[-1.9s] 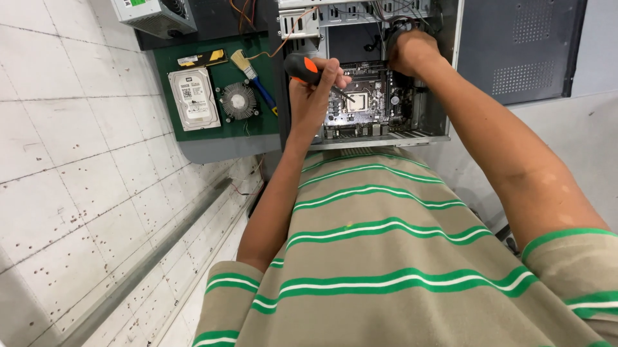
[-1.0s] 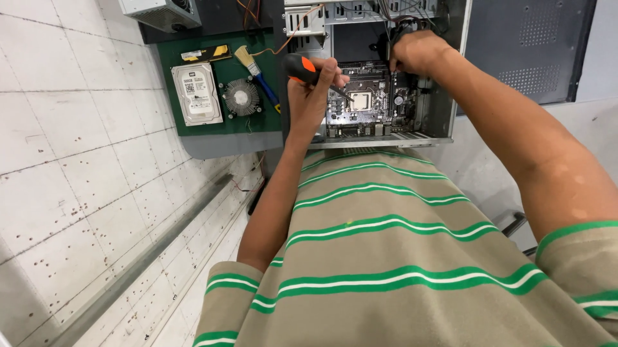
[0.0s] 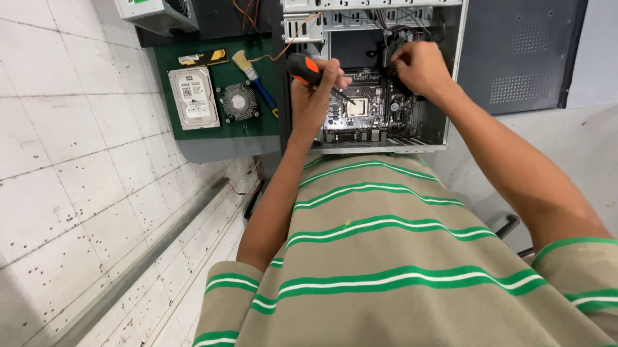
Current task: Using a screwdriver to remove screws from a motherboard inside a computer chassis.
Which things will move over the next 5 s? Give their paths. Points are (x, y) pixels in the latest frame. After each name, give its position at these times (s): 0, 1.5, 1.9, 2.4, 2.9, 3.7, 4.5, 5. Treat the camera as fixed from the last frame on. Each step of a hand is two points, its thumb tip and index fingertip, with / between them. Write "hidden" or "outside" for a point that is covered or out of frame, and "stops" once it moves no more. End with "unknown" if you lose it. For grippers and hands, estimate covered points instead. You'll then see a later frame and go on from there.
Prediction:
black and orange screwdriver: (310, 71) (436, 158) (434, 159) (436, 160) (439, 157) (440, 156) (441, 157) (454, 164)
left hand: (334, 67)/(343, 72) (383, 86)/(386, 77) (383, 84)/(388, 74) (383, 86)/(387, 76) (383, 85)/(388, 77) (382, 85)/(389, 76) (383, 86)/(389, 77) (391, 84)/(396, 67)
right hand: (403, 60)/(394, 66) (419, 113)/(411, 103) (420, 115)/(412, 102) (422, 114)/(415, 101) (420, 113)/(413, 102) (422, 114)/(413, 102) (422, 114)/(416, 101) (434, 117)/(424, 103)

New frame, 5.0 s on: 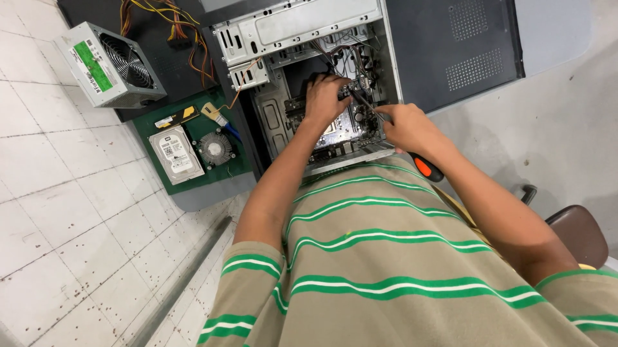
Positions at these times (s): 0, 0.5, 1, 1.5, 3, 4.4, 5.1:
black and orange screwdriver: (419, 162) (435, 173) (416, 159) (381, 150) (340, 102) (309, 98) (289, 99)
left hand: (349, 99)/(350, 83) (351, 93)/(352, 92) (277, 99)/(278, 111) (242, 115)/(253, 110) (287, 120)/(284, 98) (277, 105)/(283, 105) (282, 114)/(289, 101)
right hand: (388, 124)/(377, 112) (400, 132)/(387, 117) (404, 108)/(388, 99) (374, 164)/(368, 135) (339, 105)/(335, 99) (318, 88)/(325, 97) (297, 81)/(263, 67)

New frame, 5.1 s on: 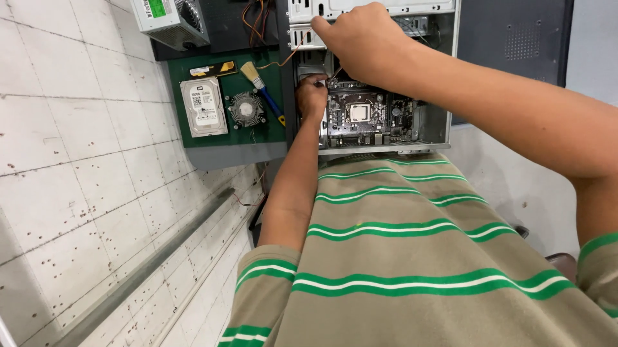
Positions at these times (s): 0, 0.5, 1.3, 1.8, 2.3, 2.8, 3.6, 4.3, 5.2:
black and orange screwdriver: (344, 64) (340, 54) (362, 57) (376, 47) (379, 43) (409, 35) (403, 107) (380, 133) (382, 131)
left hand: (317, 89)/(327, 79) (319, 84)/(322, 87) (325, 76)/(330, 72) (320, 83)/(324, 92) (319, 81)/(323, 88) (315, 69)/(323, 81) (317, 58)/(317, 78) (330, 120)/(325, 129) (334, 120)/(326, 127)
right hand: (357, 47)/(328, 23) (343, 59)/(327, 27) (352, 63)/(351, 37) (364, 56)/(367, 40) (373, 59)/(372, 38) (406, 56)/(410, 31) (404, 86)/(399, 98) (360, 127)/(362, 144) (364, 123)/(366, 141)

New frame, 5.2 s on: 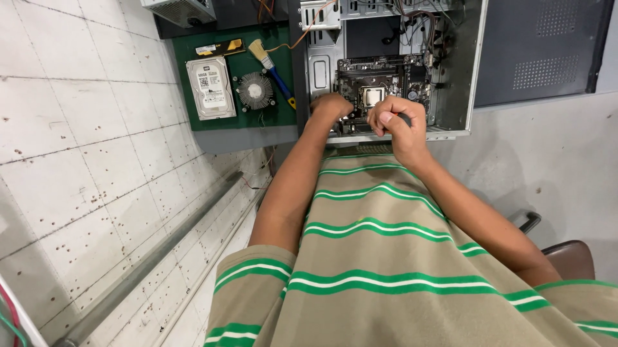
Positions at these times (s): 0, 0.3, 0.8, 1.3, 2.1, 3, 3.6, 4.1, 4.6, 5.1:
black and orange screwdriver: (400, 120) (401, 117) (403, 117) (400, 114) (380, 116) (358, 109) (361, 121) (360, 119) (365, 118) (368, 116)
right hand: (380, 111)/(381, 130) (381, 111)/(382, 128) (383, 110)/(383, 127) (387, 102)/(385, 121) (370, 116)/(385, 104) (340, 127)/(354, 97) (352, 135)/(360, 114) (377, 137)/(357, 128) (371, 134)/(357, 117) (360, 136)/(348, 104)

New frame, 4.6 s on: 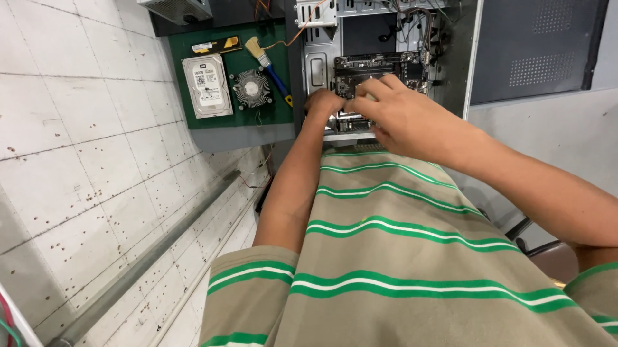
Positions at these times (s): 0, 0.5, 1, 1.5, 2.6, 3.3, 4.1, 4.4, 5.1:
right hand: (372, 128)/(358, 110) (360, 130)/(349, 98) (380, 120)/(356, 104) (380, 123)/(364, 111) (358, 117)/(372, 102) (356, 137)/(363, 109) (375, 120)/(381, 97) (364, 136)/(358, 108) (373, 129)/(373, 108)

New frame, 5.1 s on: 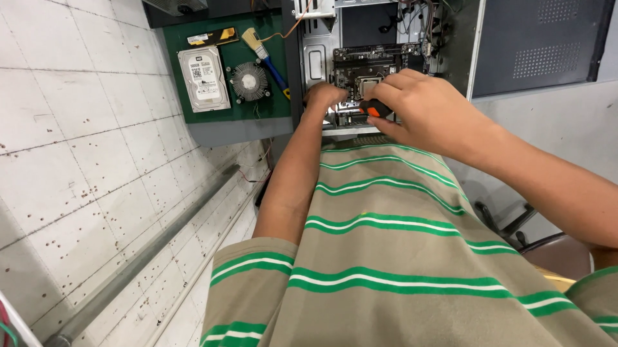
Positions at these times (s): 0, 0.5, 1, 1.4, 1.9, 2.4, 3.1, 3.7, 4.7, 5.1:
black and orange screwdriver: (376, 109) (379, 95) (450, 50) (509, 24) (460, 57) (436, 88) (426, 90) (426, 90) (386, 104) (391, 104)
left hand: (344, 100)/(337, 109) (350, 92)/(335, 104) (357, 96)/(344, 110) (358, 95)/(341, 104) (346, 85)/(339, 104) (351, 91)/(344, 112) (347, 98)/(348, 114) stops
right hand: (375, 123)/(375, 100) (366, 112)/(373, 81) (505, 2)/(475, 19) outside/(523, 3) (494, 21)/(468, 37) (429, 85)/(427, 81) (418, 91)/(416, 86) (418, 90)/(416, 86) (378, 116)/(403, 84) (383, 104)/(386, 87)

